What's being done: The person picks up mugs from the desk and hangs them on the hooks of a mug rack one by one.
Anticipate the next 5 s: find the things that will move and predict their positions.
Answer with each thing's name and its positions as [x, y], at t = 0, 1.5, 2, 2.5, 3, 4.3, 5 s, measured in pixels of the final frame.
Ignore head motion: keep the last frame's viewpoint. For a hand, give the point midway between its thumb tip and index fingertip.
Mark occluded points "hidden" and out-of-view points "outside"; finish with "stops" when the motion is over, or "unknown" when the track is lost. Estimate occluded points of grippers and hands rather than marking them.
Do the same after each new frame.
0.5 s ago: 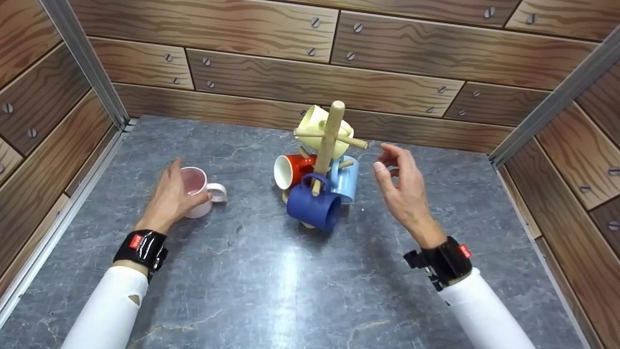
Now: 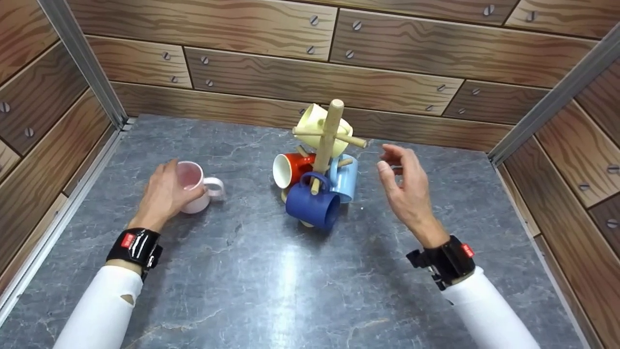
pale pink mug: [192, 188] [267, 183] [285, 189] [289, 189] [290, 193] [272, 151] [289, 154]
left hand: [203, 177] [283, 173] [303, 181] [304, 173] [297, 193] [273, 154] [289, 154]
right hand: [390, 161] [343, 194] [321, 202] [329, 200] [333, 197] [315, 155] [329, 161]

